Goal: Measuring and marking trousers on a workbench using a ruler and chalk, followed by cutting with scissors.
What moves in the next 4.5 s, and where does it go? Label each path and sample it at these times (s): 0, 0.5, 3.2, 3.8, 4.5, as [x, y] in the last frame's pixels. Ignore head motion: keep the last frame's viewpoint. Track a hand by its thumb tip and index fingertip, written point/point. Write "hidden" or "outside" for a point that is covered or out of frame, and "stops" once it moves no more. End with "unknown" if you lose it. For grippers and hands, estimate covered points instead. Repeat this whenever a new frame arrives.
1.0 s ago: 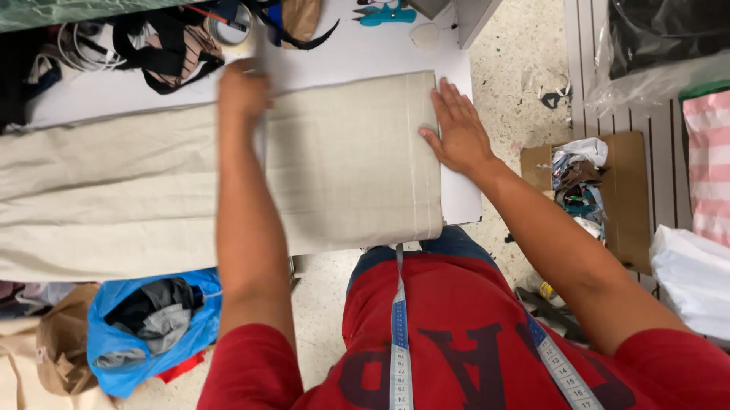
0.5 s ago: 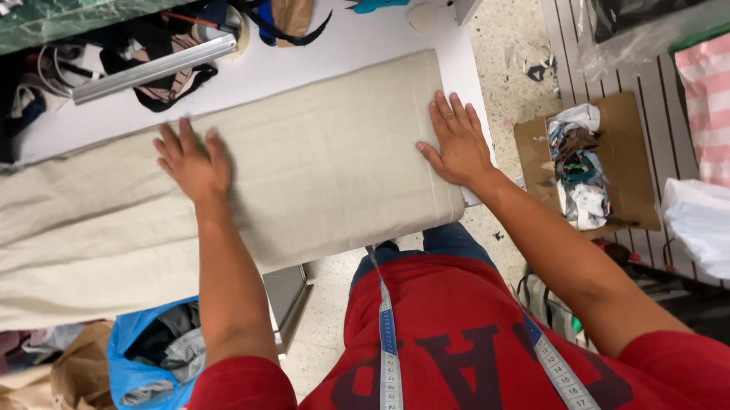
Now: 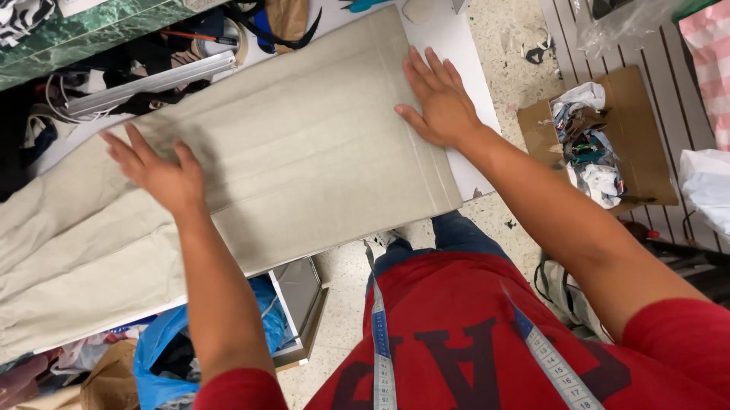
large black-handled scissors: hidden hidden [331, 191] [497, 298] [483, 272]
left hand: [180, 141]/[130, 126] [296, 210]/[267, 189] [219, 276]/[214, 273] [435, 226]/[435, 182] [439, 214]/[442, 202]
right hand: [398, 108]/[405, 64] [416, 146]/[413, 108] [343, 232]/[331, 203] [498, 334]/[489, 321] [484, 308]/[475, 289]

